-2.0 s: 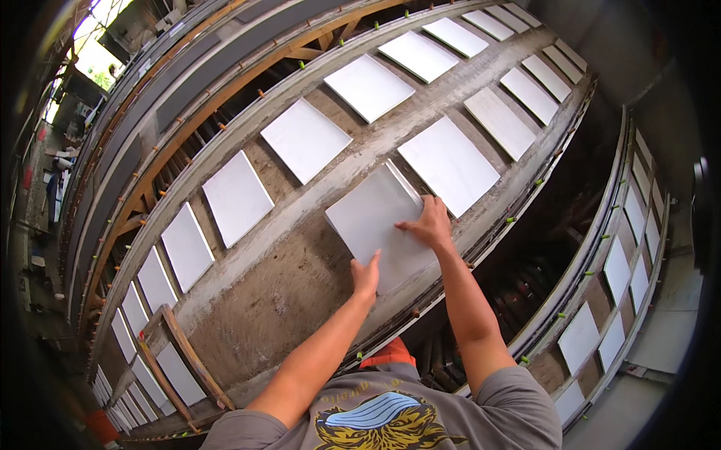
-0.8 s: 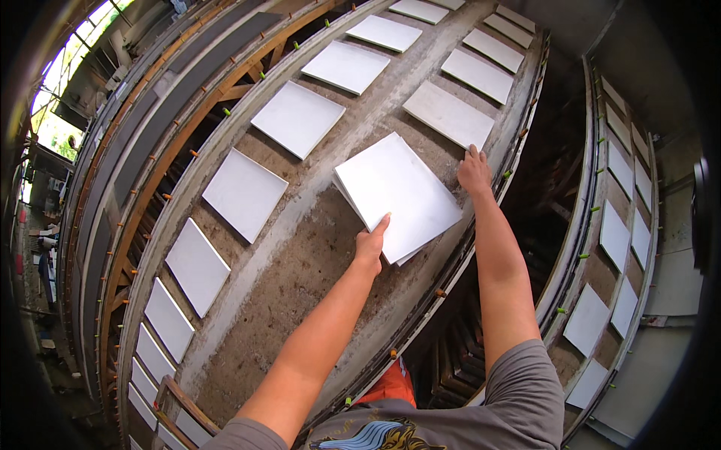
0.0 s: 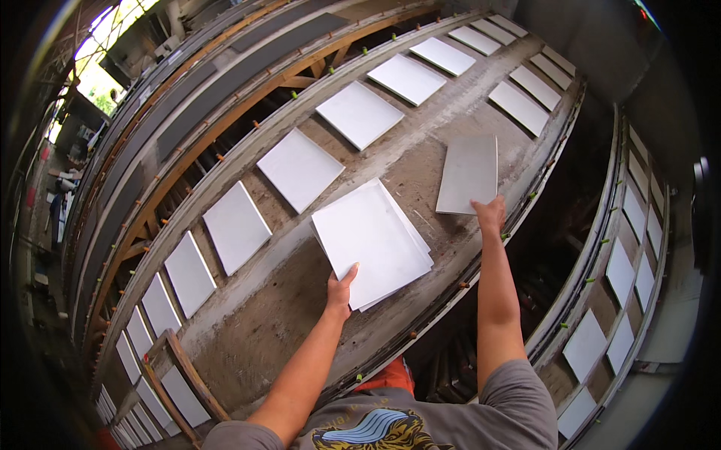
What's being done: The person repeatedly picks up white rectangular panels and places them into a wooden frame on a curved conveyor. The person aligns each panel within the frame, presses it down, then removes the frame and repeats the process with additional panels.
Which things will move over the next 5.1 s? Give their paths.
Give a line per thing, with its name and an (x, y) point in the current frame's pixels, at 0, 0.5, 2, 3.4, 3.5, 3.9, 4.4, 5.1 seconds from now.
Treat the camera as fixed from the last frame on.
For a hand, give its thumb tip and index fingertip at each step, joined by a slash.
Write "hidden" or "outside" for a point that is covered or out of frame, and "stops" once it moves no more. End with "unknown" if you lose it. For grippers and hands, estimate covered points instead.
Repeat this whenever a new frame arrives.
stack of white panels: (375, 243) (247, 306) (164, 443) (167, 408) (168, 404) (172, 397) (162, 400) (187, 380)
white rectangular panel: (469, 173) (332, 221) (149, 408) (170, 407) (172, 402) (175, 394) (167, 395) (194, 372)
white rectangular panel: (371, 244) (250, 306) (168, 446) hidden hidden hidden hidden hidden
wooden frame with red tag: (184, 388) (184, 388) (184, 388) (184, 388) (184, 388) (195, 389) (187, 386) (228, 360)
left hand: (357, 265)/(353, 262) (253, 326)/(256, 317) outside (179, 422)/(183, 415) (178, 417)/(182, 410) (177, 408)/(181, 401) (171, 412)/(176, 404) (193, 392)/(196, 382)
right hand: (475, 201)/(493, 200) (364, 244)/(365, 236) (160, 406)/(161, 401) (197, 387)/(197, 370) (214, 388)/(217, 371) (226, 387)/(228, 374) (221, 382)/(220, 369) (274, 347)/(276, 333)

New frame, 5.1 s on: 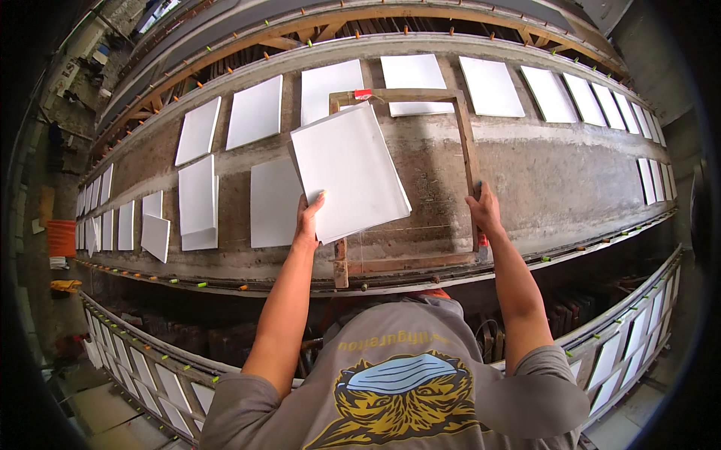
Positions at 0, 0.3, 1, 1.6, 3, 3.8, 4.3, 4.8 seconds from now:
stack of white panels: (350, 172) (353, 185) (358, 187) (356, 187) (274, 198) stops
white rectangular panel: (349, 172) (353, 186) (359, 188) (358, 188) (279, 196) (406, 170) (397, 146) (453, 145)
left hand: (323, 196)/(323, 189) (328, 206)/(325, 200) (337, 209)/(332, 200) (342, 216)/(338, 211) (247, 218)/(263, 211) (341, 194)/(328, 184) (356, 186)/(345, 183) (350, 208)/(341, 199)
right hand: (470, 197)/(479, 187) (467, 200)/(477, 189) (471, 202)/(482, 187) (474, 204)/(484, 190) (307, 195)/(322, 186) (453, 169)/(450, 156) (447, 194)/(452, 177) (490, 155)/(483, 154)

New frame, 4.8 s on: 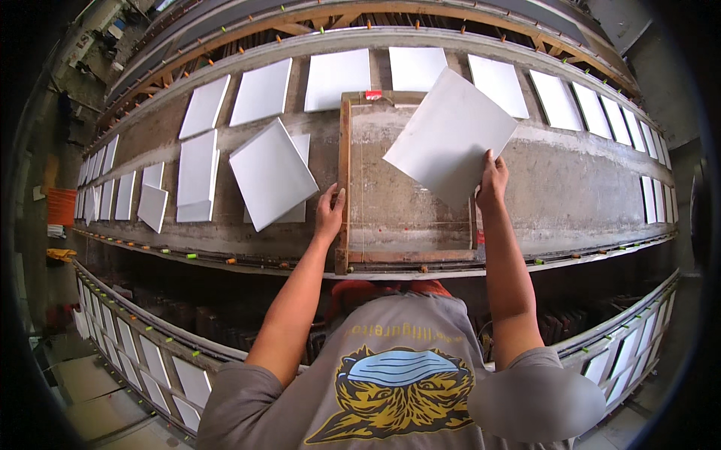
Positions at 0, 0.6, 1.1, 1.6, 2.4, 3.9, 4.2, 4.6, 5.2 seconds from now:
white rectangular panel: (451, 138) (453, 169) (419, 177) (403, 179) stops
left hand: (343, 193)/(335, 185) (350, 213)/(331, 190) stops
right hand: (487, 151)/(481, 150) (488, 176)/(479, 174) (452, 164)/(456, 160) (434, 164)/(438, 161) (431, 168)/(439, 162) (429, 169)/(439, 163) (429, 170)/(440, 162) (392, 173)/(402, 150) (388, 181)/(395, 158)

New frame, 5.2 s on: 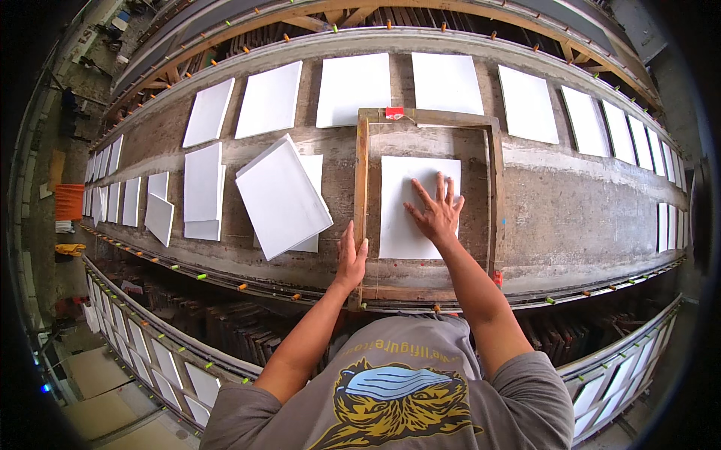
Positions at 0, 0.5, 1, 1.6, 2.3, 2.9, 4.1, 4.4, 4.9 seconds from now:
left hand: (366, 243)/(350, 222) (373, 246)/(358, 224) (383, 229)/(376, 220) (383, 222)/(374, 215) (384, 217)/(375, 211) (386, 217)/(375, 211) (414, 225)/(407, 199) (415, 224)/(407, 200) (427, 230)/(409, 206)
right hand: (408, 206)/(417, 181) (416, 204)/(432, 179) (439, 213)/(460, 201) (440, 210)/(459, 200) (441, 208)/(459, 199) (442, 208)/(459, 199) (426, 170)/(444, 147) (424, 211)/(444, 185) (411, 206)/(407, 182)

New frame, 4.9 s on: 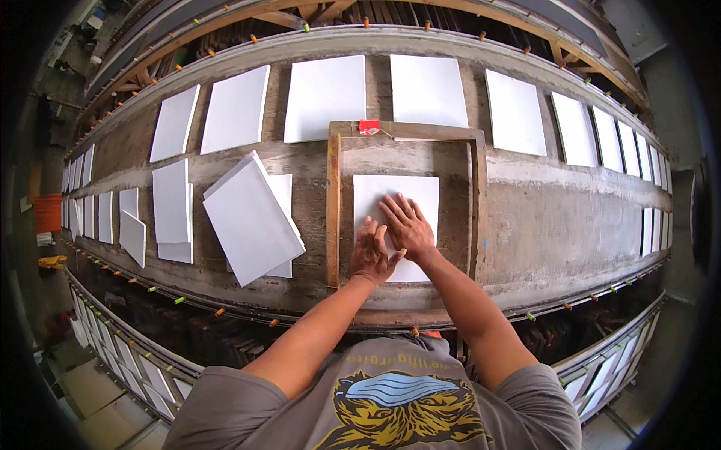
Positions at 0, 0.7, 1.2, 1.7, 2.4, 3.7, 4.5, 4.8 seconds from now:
wooden frame with red tag: (406, 223) (406, 223) (406, 223) (406, 231) (407, 227) (509, 225) (516, 230) (519, 231)
left hand: (404, 252)/(385, 227) (403, 251)/(385, 234) (401, 247)/(384, 230) (334, 240)/(323, 235) (332, 237)/(325, 239) (455, 245)/(439, 243) (460, 247)/(447, 242) (462, 248)/(450, 242)
right hand: (388, 225)/(382, 200) (401, 196)/(414, 167) (403, 218)/(422, 190) (466, 245)/(490, 232) (476, 245)/(492, 234) (550, 238)/(560, 227) (553, 241)/(563, 231) (554, 244)/(564, 234)

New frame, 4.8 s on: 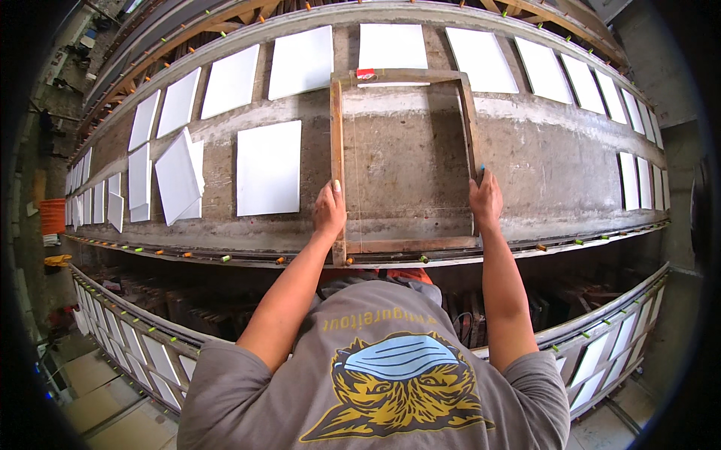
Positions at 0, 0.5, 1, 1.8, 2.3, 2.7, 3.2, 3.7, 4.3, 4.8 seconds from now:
white rectangular panel: (178, 177) (178, 177) (178, 177) (185, 179) (197, 165) (223, 137) (235, 124) (351, 152) (398, 135) (404, 153)
left hand: (337, 184)/(334, 183) (338, 189)/(331, 184) (334, 186)/(327, 180) (187, 208)/(177, 214) (181, 208)/(194, 211) (176, 196)/(169, 201) (232, 162)/(233, 158) (268, 147)/(285, 133) (346, 149)/(340, 143) (363, 172)/(347, 150)
right hand: (472, 182)/(486, 170) (473, 182)/(485, 170) (459, 176)/(477, 155) (212, 197)/(224, 182) (228, 161)/(232, 163) (257, 143)/(263, 140) (286, 136)/(292, 133) (393, 98)/(390, 86) (434, 130)/(450, 117) (435, 144)/(449, 129)

